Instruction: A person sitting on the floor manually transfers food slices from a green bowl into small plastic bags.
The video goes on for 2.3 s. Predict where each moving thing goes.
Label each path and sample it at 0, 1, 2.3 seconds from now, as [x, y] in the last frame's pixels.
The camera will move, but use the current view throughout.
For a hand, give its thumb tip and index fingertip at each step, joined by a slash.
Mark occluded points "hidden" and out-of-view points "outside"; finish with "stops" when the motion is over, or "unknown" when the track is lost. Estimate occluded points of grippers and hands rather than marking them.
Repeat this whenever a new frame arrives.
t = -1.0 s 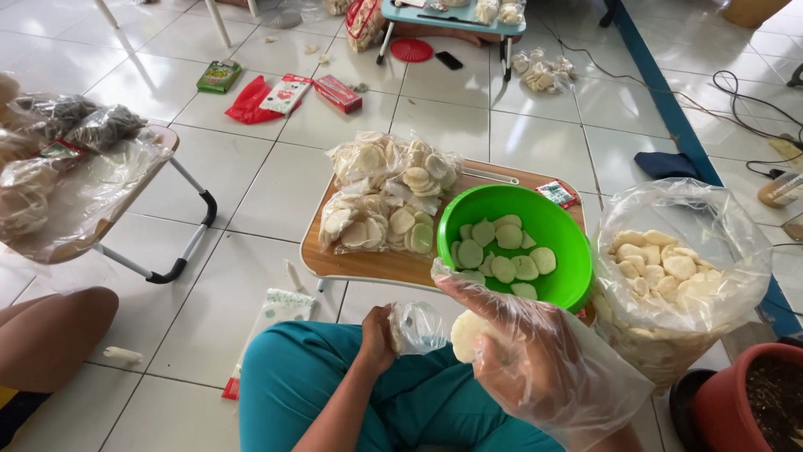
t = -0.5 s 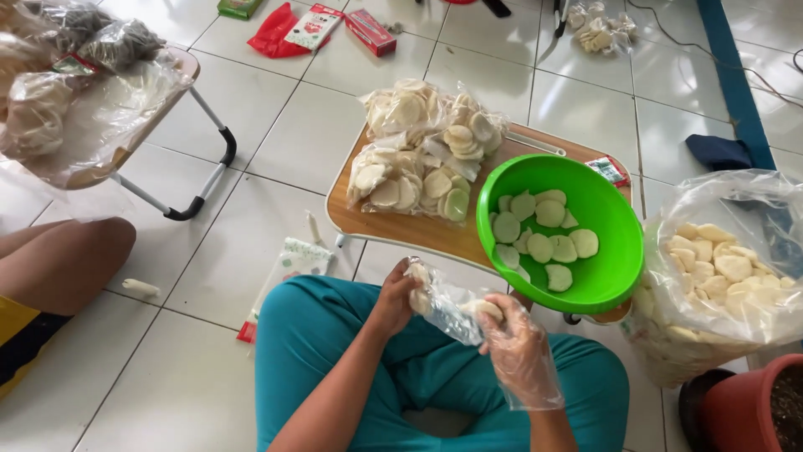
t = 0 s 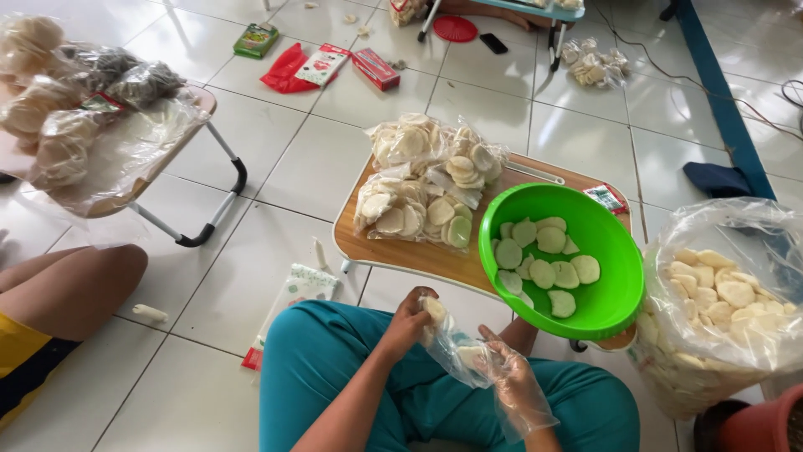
small clear plastic bag: [454, 344] [462, 340] [456, 316]
left hand: [427, 322]/[436, 297] [442, 326]/[436, 291] [466, 331]/[476, 323]
right hand: [481, 361]/[474, 345] [492, 355]/[487, 342] [473, 335]/[473, 333]

